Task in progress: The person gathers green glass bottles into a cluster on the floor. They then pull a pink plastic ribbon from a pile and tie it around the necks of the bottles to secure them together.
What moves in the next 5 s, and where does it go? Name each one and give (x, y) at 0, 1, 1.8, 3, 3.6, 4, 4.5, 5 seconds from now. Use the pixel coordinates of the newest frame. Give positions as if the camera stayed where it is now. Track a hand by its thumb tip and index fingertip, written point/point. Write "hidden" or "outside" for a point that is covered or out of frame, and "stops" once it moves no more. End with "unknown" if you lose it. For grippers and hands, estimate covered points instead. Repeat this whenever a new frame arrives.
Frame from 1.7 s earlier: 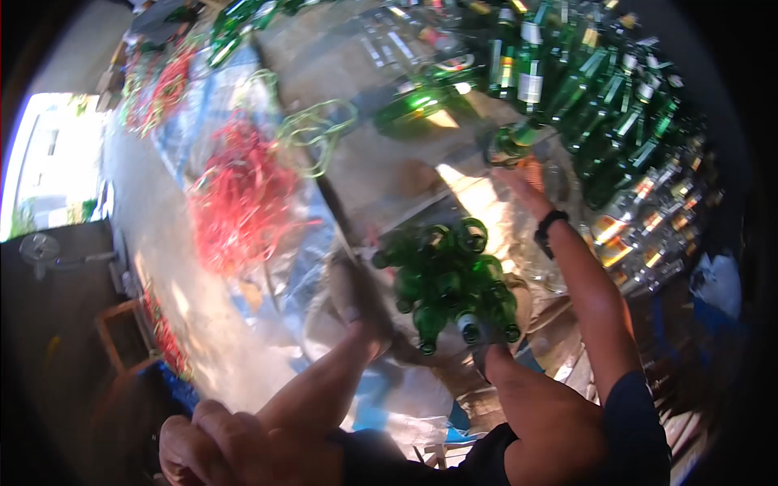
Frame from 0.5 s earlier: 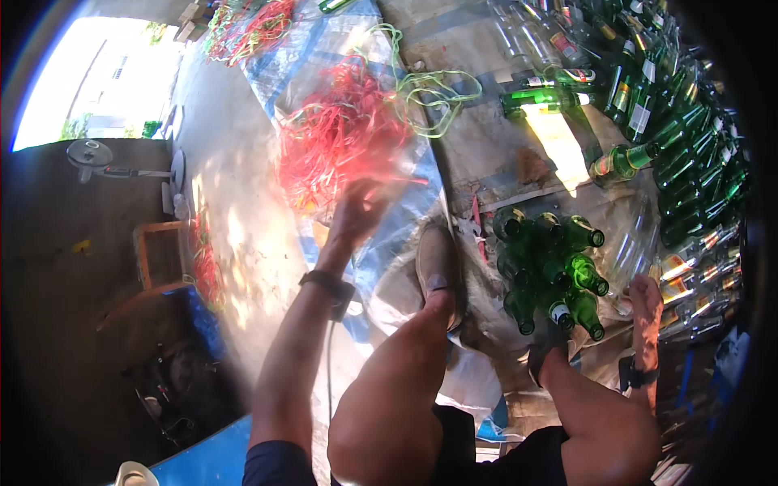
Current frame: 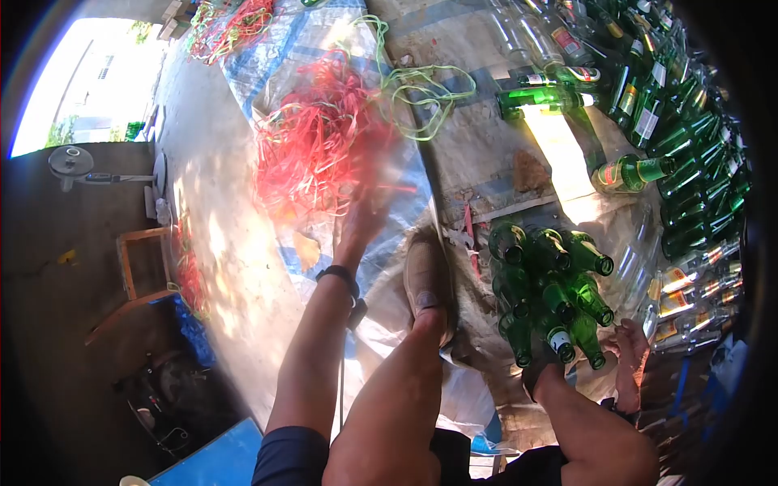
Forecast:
pink plastic ribbon strand: hidden (352, 301) (301, 371) (328, 262) (287, 214) (231, 323) (196, 477) outside
left hand: (389, 203)/(376, 176) (346, 352)/(342, 345) (279, 413)/(280, 403) (331, 188)/(314, 165) (281, 218)/(280, 203) (216, 386)/(210, 375) outside unknown
right hand: (621, 330)/(623, 317) (638, 373)/(644, 357) (682, 383)/(683, 368) (534, 360)/(537, 349) (538, 364)/(540, 354) (592, 421)/(596, 408) unknown

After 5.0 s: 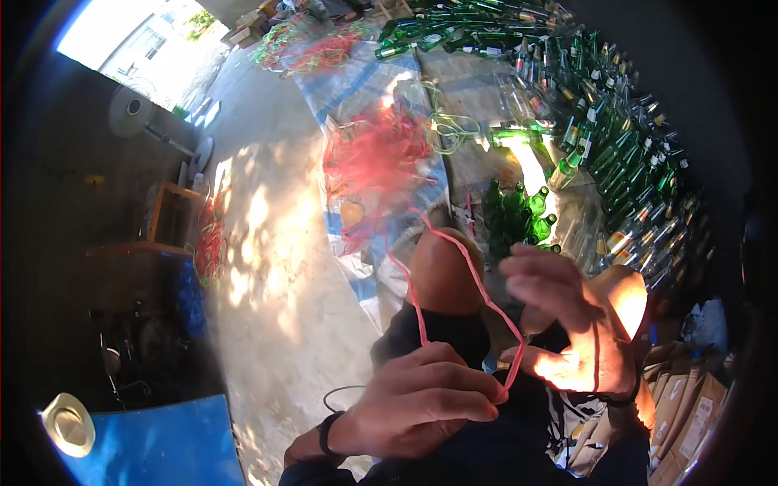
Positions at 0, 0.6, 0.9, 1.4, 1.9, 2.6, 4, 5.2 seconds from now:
pink plastic ribbon strand: (515, 362) (477, 357) (466, 346) (440, 325) (459, 305) (512, 231) (565, 260) (535, 306)
left hand: (483, 405)/(488, 402) (395, 366)/(398, 359) (356, 358)/(359, 354) (266, 316)/(268, 317) (212, 303)/(220, 302) (223, 253)/(220, 245) (525, 299)/(540, 286) (525, 310)/(516, 331)
right hand: (510, 355)/(517, 288) (559, 337)/(569, 338) (571, 324)/(560, 327) (578, 315)/(581, 320) (622, 293)/(618, 294) (650, 224)/(641, 228) (654, 234)/(628, 214) (574, 298)/(571, 298)

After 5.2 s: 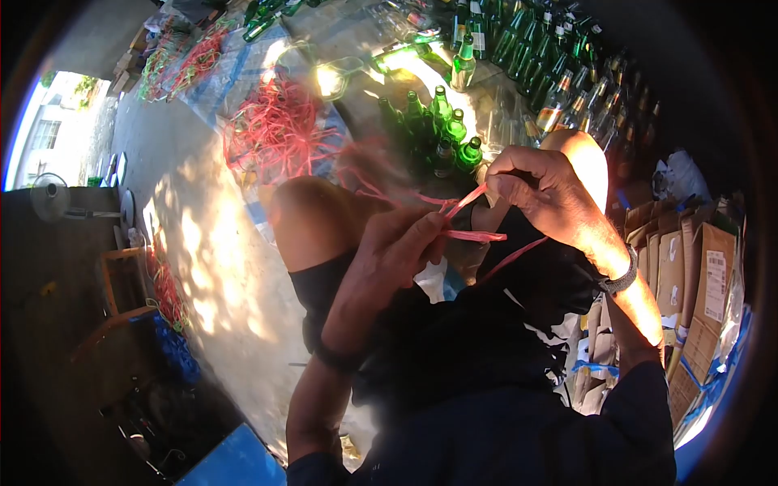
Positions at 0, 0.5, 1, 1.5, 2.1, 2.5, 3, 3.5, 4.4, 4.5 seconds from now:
pink plastic ribbon strand: (462, 207) (476, 196) (483, 189) (498, 180) (501, 160) (511, 167) (518, 190) (527, 186) (483, 249) (504, 266)
left hand: (437, 212)/(439, 241) (435, 211)/(437, 242) (420, 231)/(424, 253) (399, 220)/(418, 232) (390, 215)/(409, 214) (388, 220)/(401, 213) (402, 230)/(413, 210) (398, 213)/(401, 206) (480, 288)/(490, 274) (471, 278)/(478, 266)
right hand: (495, 177)/(493, 179) (556, 118)/(552, 119) (597, 85)/(590, 87) (645, 98)/(637, 101) (684, 130)/(674, 126) (709, 134)/(698, 122) (727, 154)/(719, 141) (736, 167)/(730, 148) (507, 288)/(513, 279) (522, 287)/(530, 285)

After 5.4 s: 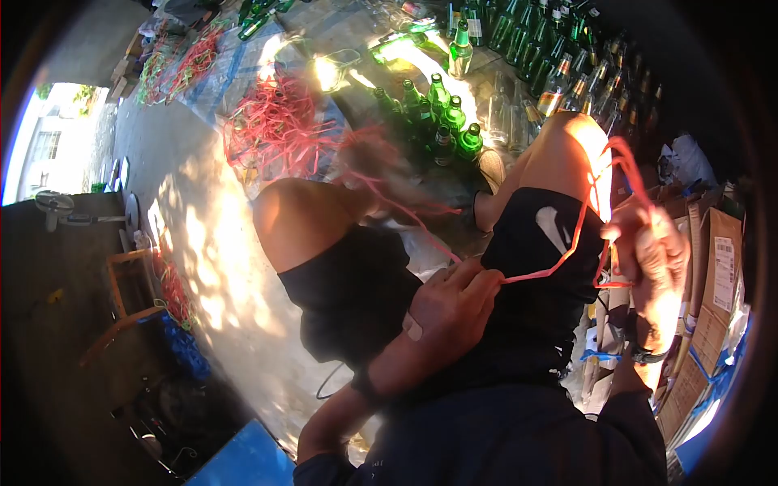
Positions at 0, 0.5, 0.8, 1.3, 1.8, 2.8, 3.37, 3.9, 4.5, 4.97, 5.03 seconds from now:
pink plastic ribbon strand: (583, 225) (534, 256) (544, 261) (651, 217) (525, 257) (523, 239) (678, 202) (520, 244) (678, 184) (519, 220) (507, 235)
left hand: (493, 282)/(497, 272) (514, 285)/(517, 273) (519, 287)/(519, 275) (499, 277)/(499, 270) (516, 293)/(513, 282) (512, 282)/(513, 272) (482, 279)/(478, 273) (514, 275)/(519, 260) (477, 276)/(471, 273) (503, 274)/(499, 267) (499, 273)/(504, 262)
right hand: (649, 232)/(627, 210) (527, 303)/(532, 285) (559, 287)/(562, 282) (725, 229)/(701, 224) (538, 294)/(545, 282) (525, 284)/(526, 263) (716, 202)/(708, 215) (527, 274)/(526, 249) (690, 170)/(686, 172) (535, 247)/(531, 224) (512, 267)/(506, 244)

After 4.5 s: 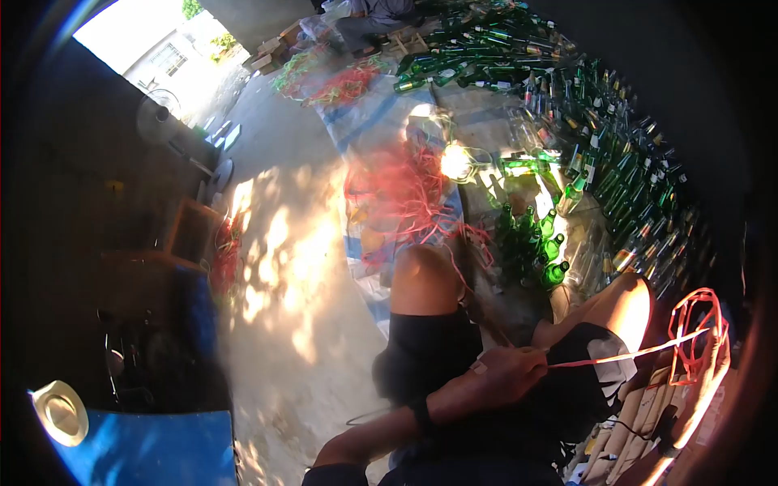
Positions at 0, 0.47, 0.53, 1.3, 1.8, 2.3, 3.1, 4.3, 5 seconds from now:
pink plastic ribbon strand: (690, 335) (584, 340) (572, 348) (670, 368) (706, 353) (693, 312) (670, 295) (618, 385) (518, 311)
left hand: (541, 371)/(537, 368) (556, 376)/(555, 372) (555, 374)/(561, 368) (533, 322)/(532, 318) (480, 249)/(479, 243) (376, 162)/(382, 163) (328, 160)/(333, 158) (322, 174)/(341, 182) (500, 255)/(504, 249)
right hand: (705, 328)/(702, 330) (591, 357)/(593, 343) (569, 370)/(570, 354) (686, 366)/(677, 369) (704, 378)/(695, 379) (705, 348)/(695, 349) (700, 319)/(690, 322) (633, 384)/(626, 389) (620, 395)/(623, 384)

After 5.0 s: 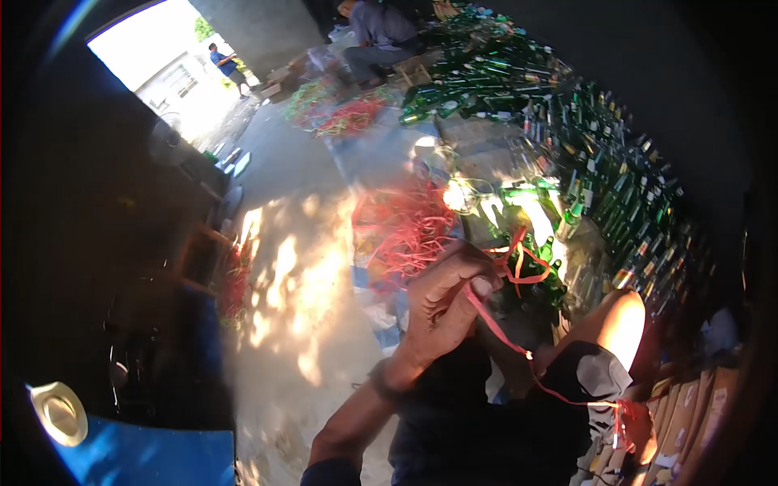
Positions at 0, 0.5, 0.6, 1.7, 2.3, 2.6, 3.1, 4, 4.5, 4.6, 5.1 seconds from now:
pink plastic ribbon strand: (504, 328) (570, 320) (575, 326) (573, 340) (554, 352) (553, 359) (546, 351) (536, 349) (538, 347) (537, 348) (530, 352)
left hand: (487, 280)/(492, 275) (556, 347)/(554, 343) (560, 356)/(562, 352) (544, 359)/(558, 346) (538, 350)/(539, 341) (546, 361)/(549, 372) (537, 357)/(546, 355) (530, 357)/(537, 358) (532, 356)/(543, 345) (531, 357)/(541, 348) (524, 360)/(533, 357)
right hand: (621, 409)/(624, 399) (633, 361)/(639, 342) (618, 351)/(626, 326) (580, 346)/(584, 339) (570, 351)/(575, 341) (567, 356)/(572, 342) (561, 365)/(564, 353) (552, 366)/(552, 360) (551, 361)/(551, 360) stops

